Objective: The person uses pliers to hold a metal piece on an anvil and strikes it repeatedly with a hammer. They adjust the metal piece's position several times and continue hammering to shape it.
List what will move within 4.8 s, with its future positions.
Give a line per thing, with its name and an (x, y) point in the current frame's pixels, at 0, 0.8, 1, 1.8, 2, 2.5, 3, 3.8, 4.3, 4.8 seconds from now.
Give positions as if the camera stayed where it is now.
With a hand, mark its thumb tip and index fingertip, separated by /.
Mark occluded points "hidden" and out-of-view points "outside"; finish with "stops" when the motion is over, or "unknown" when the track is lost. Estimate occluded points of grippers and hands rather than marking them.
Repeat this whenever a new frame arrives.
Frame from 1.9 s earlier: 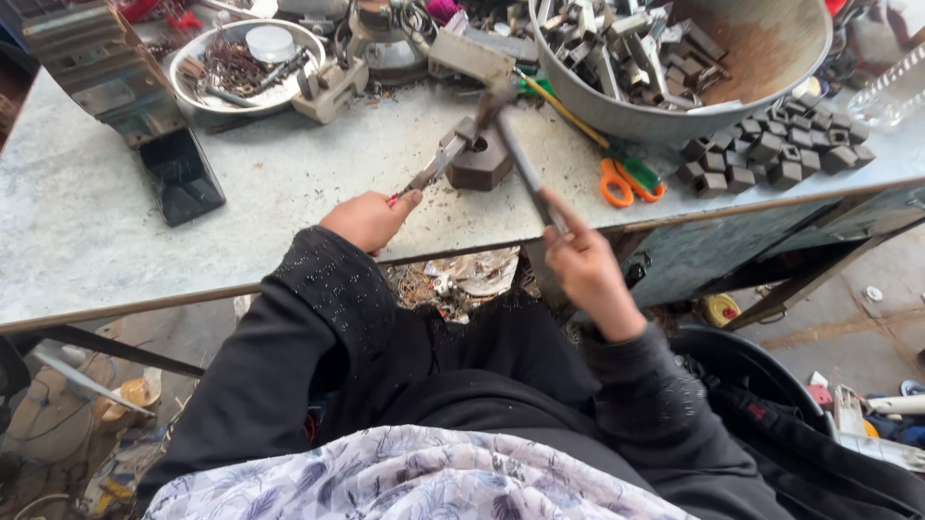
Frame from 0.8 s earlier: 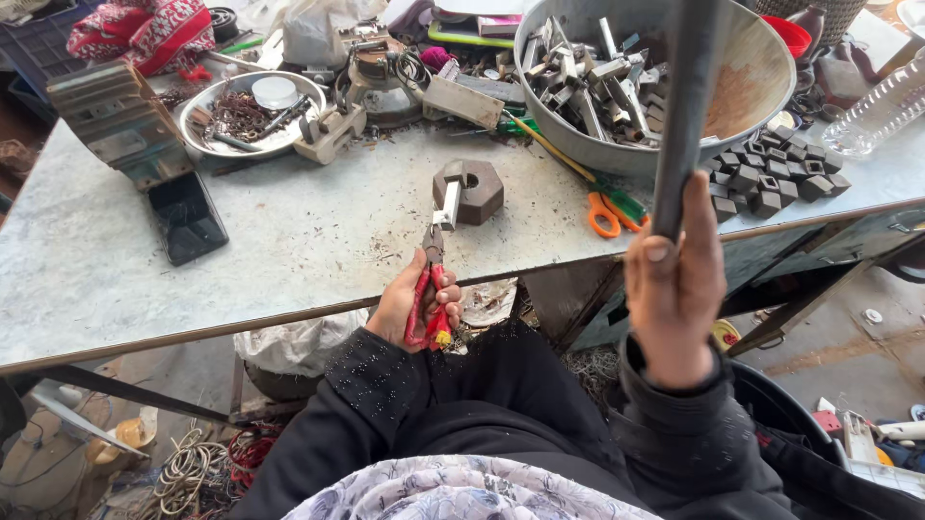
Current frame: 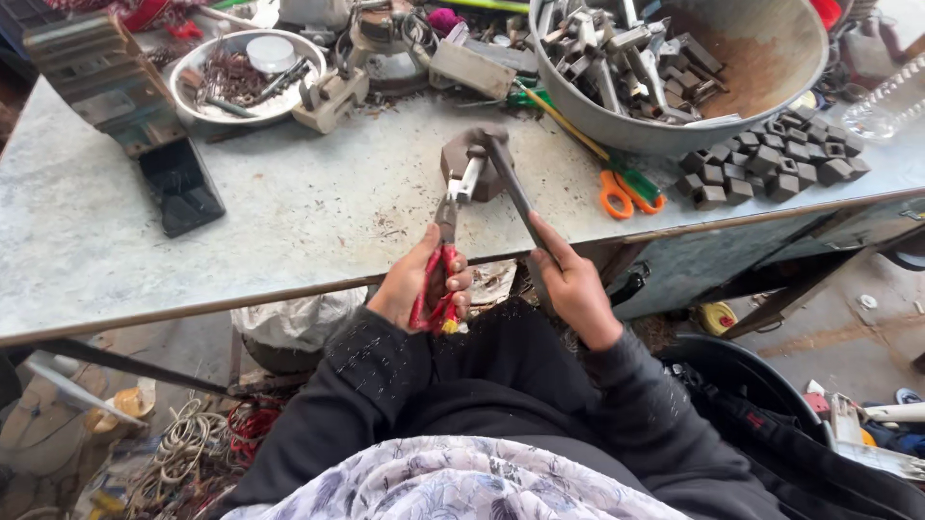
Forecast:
hammer: (512, 185) (555, 207) (527, 181) (522, 182) (561, 158) (565, 166) (533, 184) (562, 156) (551, 177) (560, 195)
red-handled pliers: (439, 264) (443, 235) (451, 234) (437, 228) (432, 227) (430, 225) (430, 227) (423, 239) (419, 239) (424, 277)
silver metal channel piece: (468, 178) (471, 186) (482, 181) (466, 164) (458, 162) (453, 159) (459, 162) (457, 171) (443, 178) (459, 227)
dark square metal block: (477, 150) (467, 158) (473, 161) (493, 169) (484, 166) (477, 165) (484, 168) (484, 158) (459, 166) (480, 223)
left hand: (431, 224)/(448, 271) (454, 234)/(430, 274) (458, 233)/(436, 278) (433, 202)/(440, 254) (428, 197)/(438, 248) (426, 196)/(439, 246) (423, 201)/(436, 250) (422, 218)/(430, 265) (418, 221)/(426, 263) (415, 252)/(431, 301)
right hand: (551, 259)/(557, 216) (555, 277)/(571, 229) (547, 245)/(550, 198) (547, 255)/(548, 208) (570, 262)/(584, 210) (559, 260)/(571, 211) (559, 264)/(563, 212) (572, 261)/(578, 206) (565, 226)/(571, 190) (511, 248)/(515, 203)

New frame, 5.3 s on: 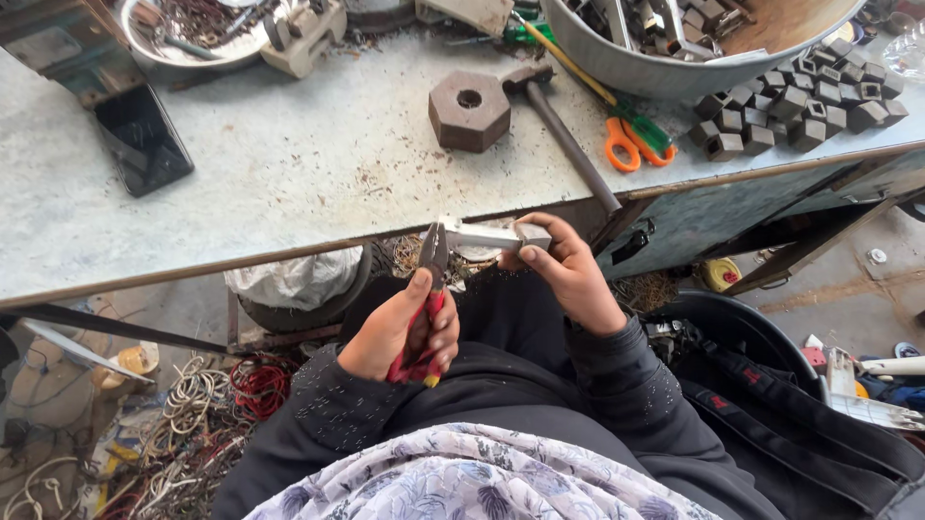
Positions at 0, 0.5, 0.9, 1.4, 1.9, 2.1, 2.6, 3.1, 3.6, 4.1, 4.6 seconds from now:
red-handled pliers: (429, 296) (439, 297) (444, 304) (433, 340) (436, 351) (450, 354) (476, 350) (480, 330) (448, 294) (448, 312) (460, 323)
silver metal channel piece: (484, 237) (483, 236) (494, 248) (498, 283) (504, 298) (518, 297) (561, 266) (588, 241) (564, 264) (545, 293) (547, 328)
dark square metal block: (532, 238) (527, 251) (547, 250) (537, 271) (538, 282) (553, 279) (594, 252) (631, 240) (619, 259) (609, 282) (616, 310)
left hand: (416, 270)/(433, 324) (433, 278)/(452, 321) (435, 284)/(445, 335) (413, 309)/(414, 382) (416, 318)/(409, 395) (432, 322)/(425, 400) (476, 355)/(496, 336) (471, 326)/(494, 313) (453, 315)/(459, 269) (450, 327)/(471, 278) (482, 345)/(478, 301)
right hand: (528, 246)/(518, 220) (510, 261)/(523, 234) (547, 247)/(532, 234) (564, 256)/(516, 261) (564, 262)/(512, 277) (584, 258)/(530, 267) (621, 220)/(574, 247) (661, 209)/(610, 231) (653, 231)/(600, 244) (618, 280)/(581, 265) (611, 324)/(586, 299)

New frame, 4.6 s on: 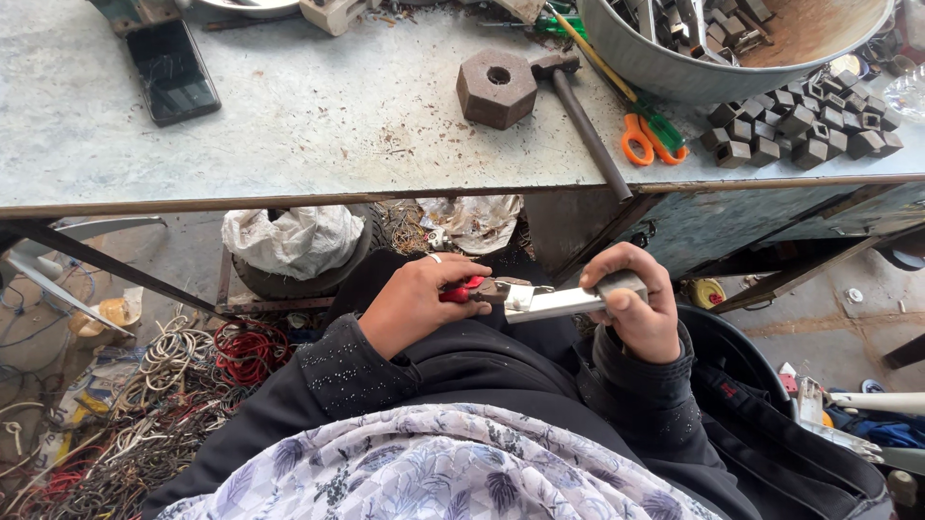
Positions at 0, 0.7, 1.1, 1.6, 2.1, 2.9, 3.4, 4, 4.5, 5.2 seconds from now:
red-handled pliers: (467, 290) (469, 289) (492, 318) (481, 313) (457, 290) (466, 315) (467, 313) (475, 316) (465, 317) (472, 343)
silver metal channel piece: (552, 302) (556, 287) (545, 263) (529, 251) (524, 265) (533, 287) (539, 283) (547, 288) (537, 296) (540, 317)
dark square metal block: (622, 290) (620, 270) (582, 224) (560, 214) (572, 230) (587, 263) (585, 259) (595, 271) (586, 279) (602, 295)
left hand: (486, 313)/(487, 272) (490, 302)/(471, 281) (520, 335)/(508, 319) (499, 333)/(494, 323) (471, 305)/(461, 284) (477, 334)/(466, 323) (480, 332)/(468, 321) (490, 337)/(476, 326) (474, 334)/(458, 327) (483, 376)/(472, 365)
right hand: (618, 297)/(593, 278) (523, 312)/(527, 248) (521, 280)/(515, 276) (505, 270)/(503, 272) (597, 242)/(574, 203) (566, 247)/(562, 250) (584, 228)/(564, 250) (621, 233)/(580, 253) (590, 239)/(567, 270) (577, 334)/(559, 283)

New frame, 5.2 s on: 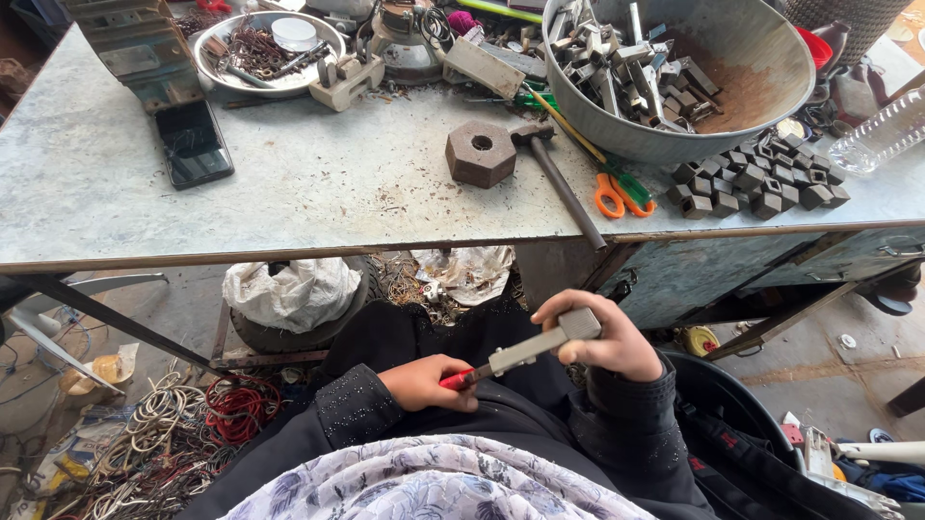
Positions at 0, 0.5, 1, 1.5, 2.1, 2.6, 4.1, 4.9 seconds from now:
red-handled pliers: (462, 378) (460, 346) (453, 344) (435, 327) (482, 296) (540, 181) (444, 93) (424, 80)
silver metal channel piece: (525, 350) (502, 306) (502, 294) (472, 275) (555, 268) (622, 211) (506, 129) outside
dark square metal block: (578, 325) (552, 293) (632, 260) (669, 204) (659, 197) (659, 197) (659, 197) hidden
left hand: (473, 410)/(463, 401) (478, 369)/(462, 368) (473, 363)/(460, 363) (454, 346)/(444, 349) (483, 321)/(495, 301) (527, 185)/(547, 147) (437, 91)/(426, 15) (422, 93)/(409, 32)
right hand: (555, 360)/(539, 315) (517, 298)/(538, 269) (611, 251)/(642, 240) (655, 216)/(688, 182) (563, 273)/(553, 245) (614, 219)/(623, 198) (494, 138)/(505, 118) outside

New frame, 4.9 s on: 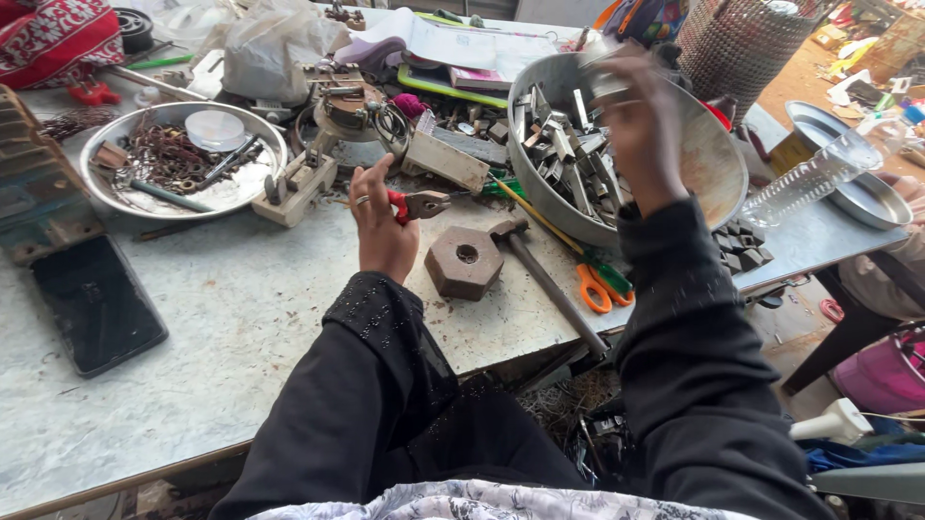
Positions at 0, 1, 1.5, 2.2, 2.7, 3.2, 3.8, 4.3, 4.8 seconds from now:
small metal bar: hidden hidden hidden (658, 171) (667, 150) hidden hidden hidden hidden
right hand: (601, 105)/(611, 62) (648, 214)/(632, 206) (655, 205)/(653, 196) (664, 173)/(677, 168) (668, 148)/(684, 148) (672, 159)/(678, 152) (631, 231)/(629, 206) (635, 220)/(628, 201) (623, 213)/(642, 220)

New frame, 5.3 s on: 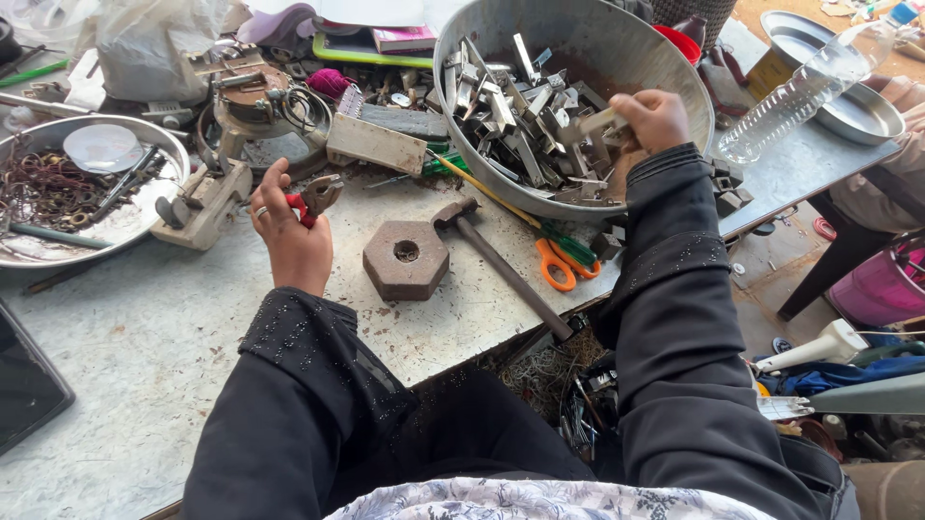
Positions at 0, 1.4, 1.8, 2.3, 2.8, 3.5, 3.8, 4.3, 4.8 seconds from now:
hammer: (500, 264) (500, 264) (500, 264) (500, 264) (500, 264) (497, 279) (504, 289) (614, 319) (466, 319)
red-handled pliers: (309, 201) (295, 193) (305, 199) (319, 200) (314, 204) (300, 234) (304, 264) stops
silver metal channel with dark block end: (596, 123) (392, 158) (394, 176) (401, 167) (382, 154) (380, 199) (383, 234) stops
left hand: (315, 219)/(282, 164) (295, 211)/(224, 153) (292, 217)/(233, 156) (323, 221)/(295, 188) (316, 214)/(305, 233) (293, 244)/(274, 245) (297, 273)/(273, 279) stops
right hand: (620, 98)/(617, 113) (390, 159)/(385, 152) (369, 186)/(373, 175) (369, 182)/(380, 168) (355, 202)/(364, 168) (512, 293)/(507, 264) (525, 288)/(520, 247) (579, 316)/(612, 258) (486, 309)/(483, 250)

